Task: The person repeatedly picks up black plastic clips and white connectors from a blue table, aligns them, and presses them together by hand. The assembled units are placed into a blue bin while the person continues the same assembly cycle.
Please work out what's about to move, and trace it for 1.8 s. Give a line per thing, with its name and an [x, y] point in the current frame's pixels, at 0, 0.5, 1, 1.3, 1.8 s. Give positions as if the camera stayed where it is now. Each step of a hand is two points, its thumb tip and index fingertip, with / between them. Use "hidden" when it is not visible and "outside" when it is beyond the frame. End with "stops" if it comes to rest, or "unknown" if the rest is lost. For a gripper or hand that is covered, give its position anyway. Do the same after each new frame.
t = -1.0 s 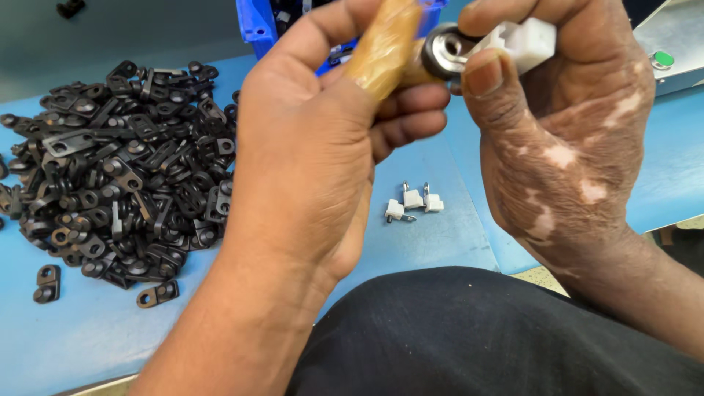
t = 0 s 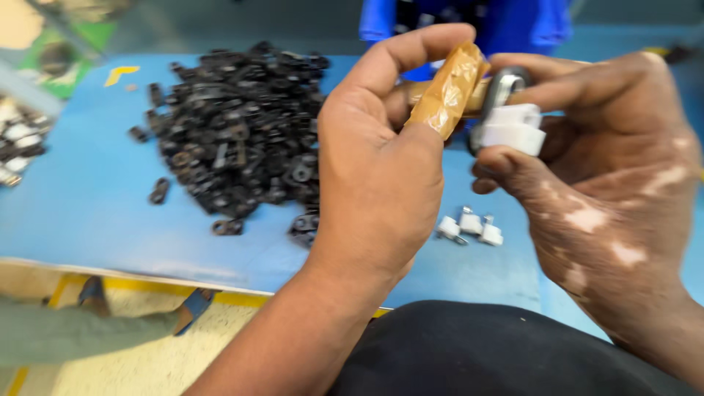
black clip with white connector: [506, 119] [402, 107] [403, 102] [418, 105] [463, 95]
left hand: [447, 107]/[453, 50] [386, 81]/[389, 45] [390, 64]/[394, 37] [403, 84]/[414, 63] [417, 81]/[448, 63]
right hand: [483, 161]/[543, 100] [366, 135]/[417, 61] [369, 128]/[426, 62] [380, 133]/[453, 63] [416, 124]/[523, 57]

